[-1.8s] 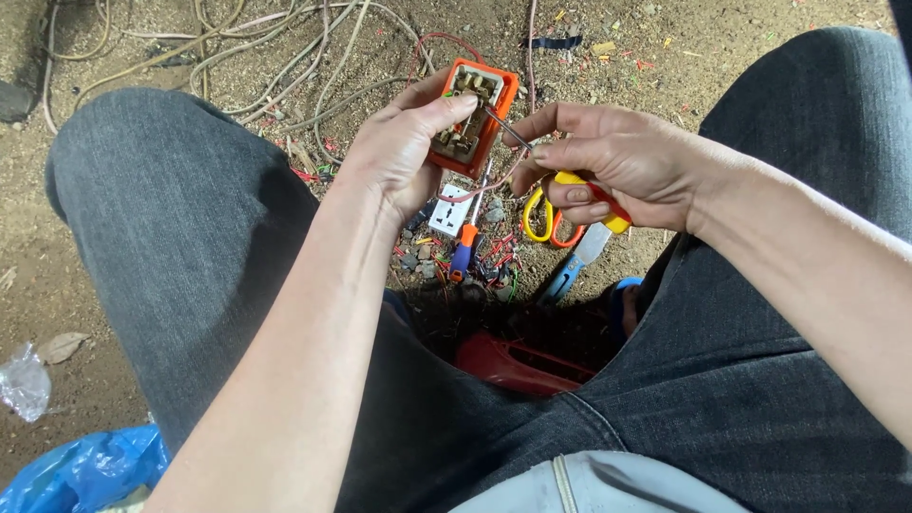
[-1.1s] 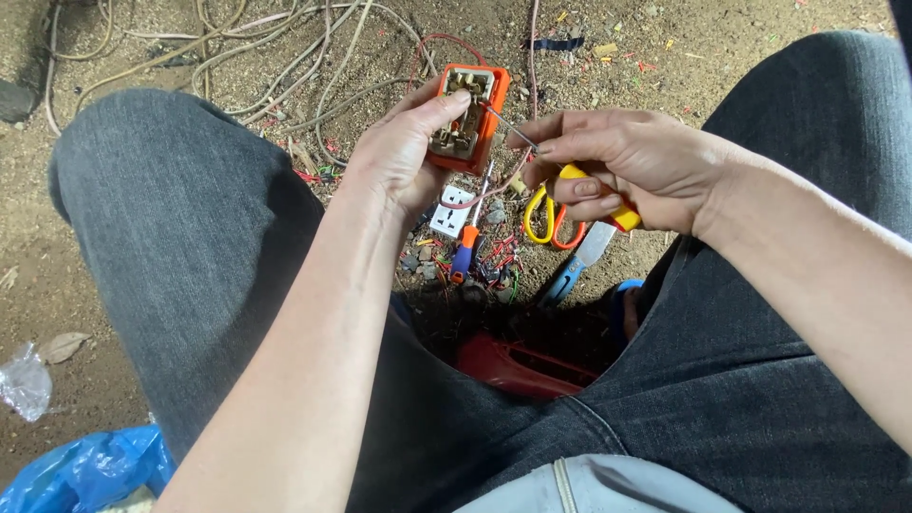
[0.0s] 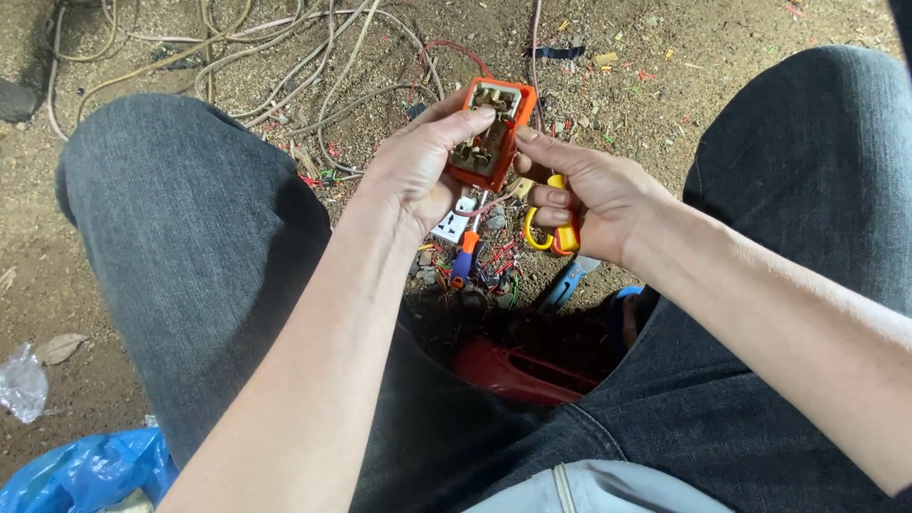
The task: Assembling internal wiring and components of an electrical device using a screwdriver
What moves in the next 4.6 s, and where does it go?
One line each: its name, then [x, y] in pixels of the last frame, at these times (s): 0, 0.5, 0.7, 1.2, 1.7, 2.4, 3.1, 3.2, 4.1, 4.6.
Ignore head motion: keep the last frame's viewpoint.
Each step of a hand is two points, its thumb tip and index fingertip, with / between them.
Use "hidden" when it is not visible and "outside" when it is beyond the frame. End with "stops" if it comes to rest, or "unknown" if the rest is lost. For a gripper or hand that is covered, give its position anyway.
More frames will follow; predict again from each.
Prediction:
left hand: [482, 116]/[484, 91] [497, 129]/[482, 102] [497, 123]/[490, 101] [503, 124]/[484, 103] [494, 122]/[491, 81] [497, 139]/[478, 78] [493, 139]/[479, 88] [495, 137]/[478, 90] [503, 146]/[498, 84] [499, 136]/[485, 89]

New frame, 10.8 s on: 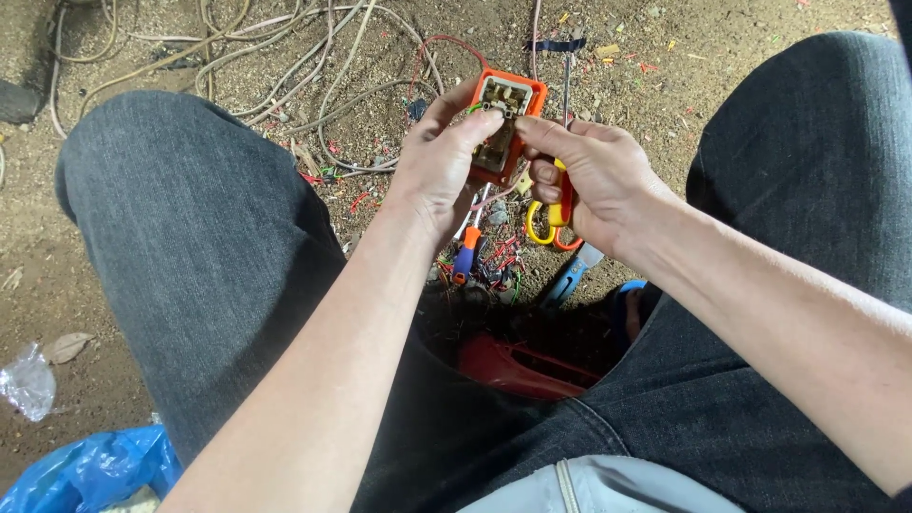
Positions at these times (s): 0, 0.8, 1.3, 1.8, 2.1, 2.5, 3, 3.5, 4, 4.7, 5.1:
left hand: [492, 122]/[481, 82] [494, 115]/[491, 84] [500, 120]/[490, 87] [500, 125]/[493, 95] [506, 130]/[487, 109] [490, 114]/[469, 102] [505, 117]/[482, 77] [517, 132]/[490, 87] [522, 128]/[496, 81] [518, 131]/[493, 87] [507, 115]/[503, 93]
right hand: [529, 127]/[537, 139] [531, 122]/[534, 134] [528, 126]/[533, 135] [531, 130]/[530, 139] [519, 149]/[529, 146] [521, 127]/[519, 130] [534, 121]/[539, 133] [544, 129]/[542, 145] [544, 125]/[546, 140] [543, 125]/[546, 141] [544, 119]/[545, 131]

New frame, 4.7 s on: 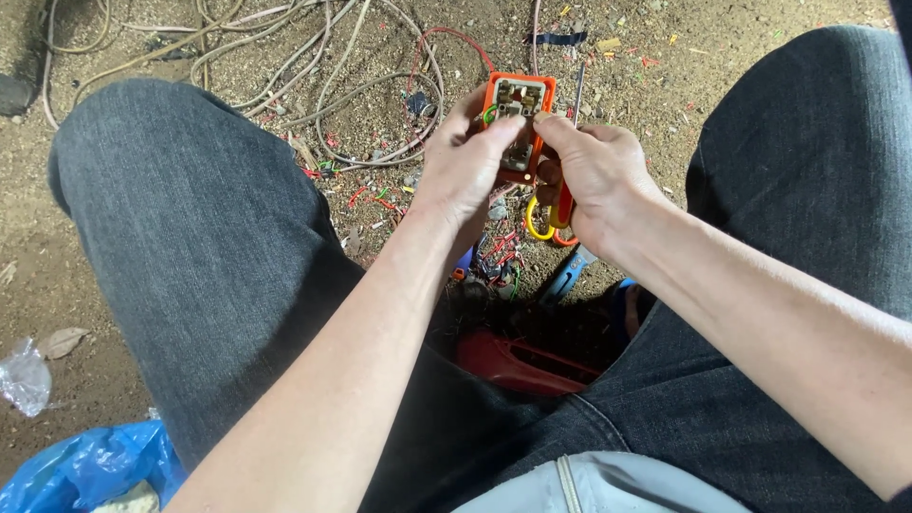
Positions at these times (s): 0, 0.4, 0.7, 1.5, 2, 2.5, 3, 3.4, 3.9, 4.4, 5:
yellow and red screwdriver: [566, 182] [569, 162] [568, 167] [567, 179] [573, 131] [577, 164] [573, 163] [576, 162] [567, 157] [561, 163] [565, 157]
left hand: [520, 128]/[494, 84] [509, 112]/[504, 90] [509, 112]/[499, 89] [493, 97]/[490, 106] [493, 91]/[489, 100] [493, 98]/[510, 110] [503, 107]/[502, 86] [513, 114]/[499, 90] [510, 108]/[494, 95] [517, 118]/[504, 107] [508, 107]/[507, 80]
right hand: [544, 122]/[547, 138] [546, 116]/[546, 128] [542, 115]/[548, 121] [524, 118]/[533, 113] [526, 123]/[535, 114] [542, 113]/[537, 110] [536, 118]/[544, 114] [547, 118]/[566, 110] [544, 110]/[557, 103] [542, 124]/[545, 117] [543, 121]/[557, 112]

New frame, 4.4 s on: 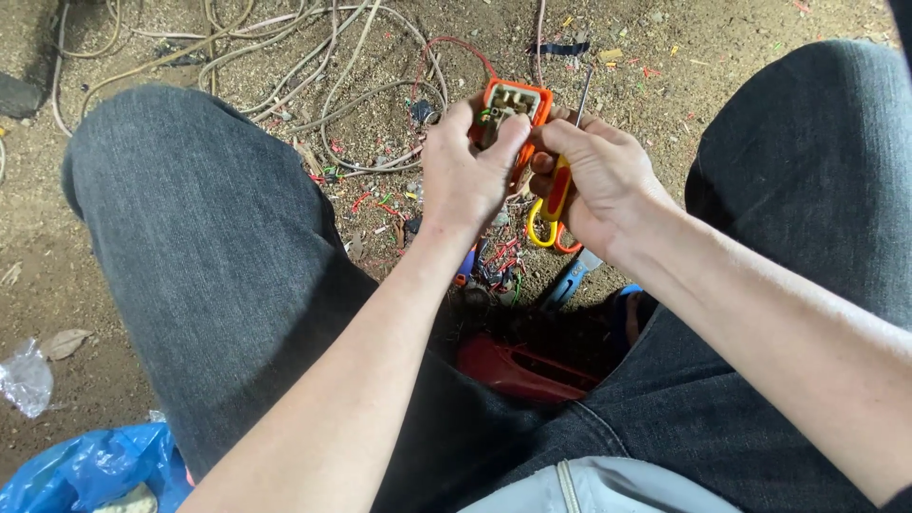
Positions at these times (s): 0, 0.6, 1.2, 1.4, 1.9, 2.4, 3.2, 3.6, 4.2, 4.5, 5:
orange socket housing: [514, 125] [522, 123] [519, 123] [519, 124] [521, 120] [511, 122] [505, 125] [503, 129] [501, 128] [504, 127] [481, 125]
yellow and red screwdriver: [563, 167] [568, 161] [573, 166] [572, 172] [592, 138] [574, 148] [570, 148] [567, 152] [564, 156] [566, 150] [559, 177]
left hand: [520, 122]/[507, 111] [511, 110]/[511, 84] [518, 116]/[505, 83] [520, 122]/[500, 89] [526, 129]/[499, 86] [515, 132]/[487, 89] [508, 130]/[485, 85] [504, 133]/[480, 99] [495, 122]/[478, 101] [497, 123]/[477, 98] [479, 109]/[452, 95]
right hand: [545, 128]/[548, 121] [546, 125]/[560, 116] [551, 125]/[564, 117] [550, 130]/[560, 125] [548, 142]/[548, 117] [543, 157]/[535, 117] [546, 167]/[532, 124] [544, 175]/[526, 127] [547, 173]/[526, 122] [550, 170]/[529, 117] [545, 119]/[529, 111]

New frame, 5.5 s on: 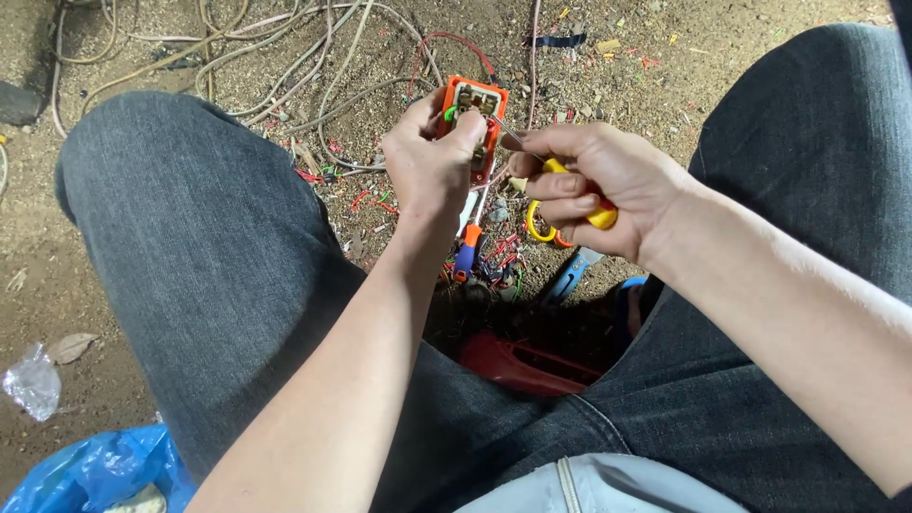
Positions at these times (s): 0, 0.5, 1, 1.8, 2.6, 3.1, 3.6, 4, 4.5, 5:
orange socket housing: [475, 121] [479, 117] [483, 113] [483, 124] [480, 112] [457, 109] [473, 129] [472, 134] [490, 153] [493, 148]
yellow and red screwdriver: [556, 170] [553, 174] [554, 173] [613, 201] [617, 170] [558, 193] [537, 174] [526, 176] [534, 194] [537, 181]
pinkish power cable: [533, 78] [533, 78] [534, 79] [529, 74] [530, 67] [520, 63] [478, 56] [467, 60] [514, 59] [542, 63]
left hand: [476, 119]/[454, 90] [478, 124]/[462, 87] [486, 125]/[475, 86] [492, 148]/[486, 92] [487, 133]/[478, 85] [454, 102]/[432, 75] [468, 121]/[447, 106] [468, 123]/[450, 109] [489, 144]/[470, 134] [484, 114]/[476, 118]
right hand: [526, 143]/[530, 154] [530, 158]/[531, 156] [529, 157]/[538, 161] [554, 176]/[528, 152] [549, 131]/[567, 114] [543, 178]/[528, 182] [504, 126]/[518, 147] [486, 128]/[504, 148] [498, 142]/[509, 154] [505, 142]/[508, 158]

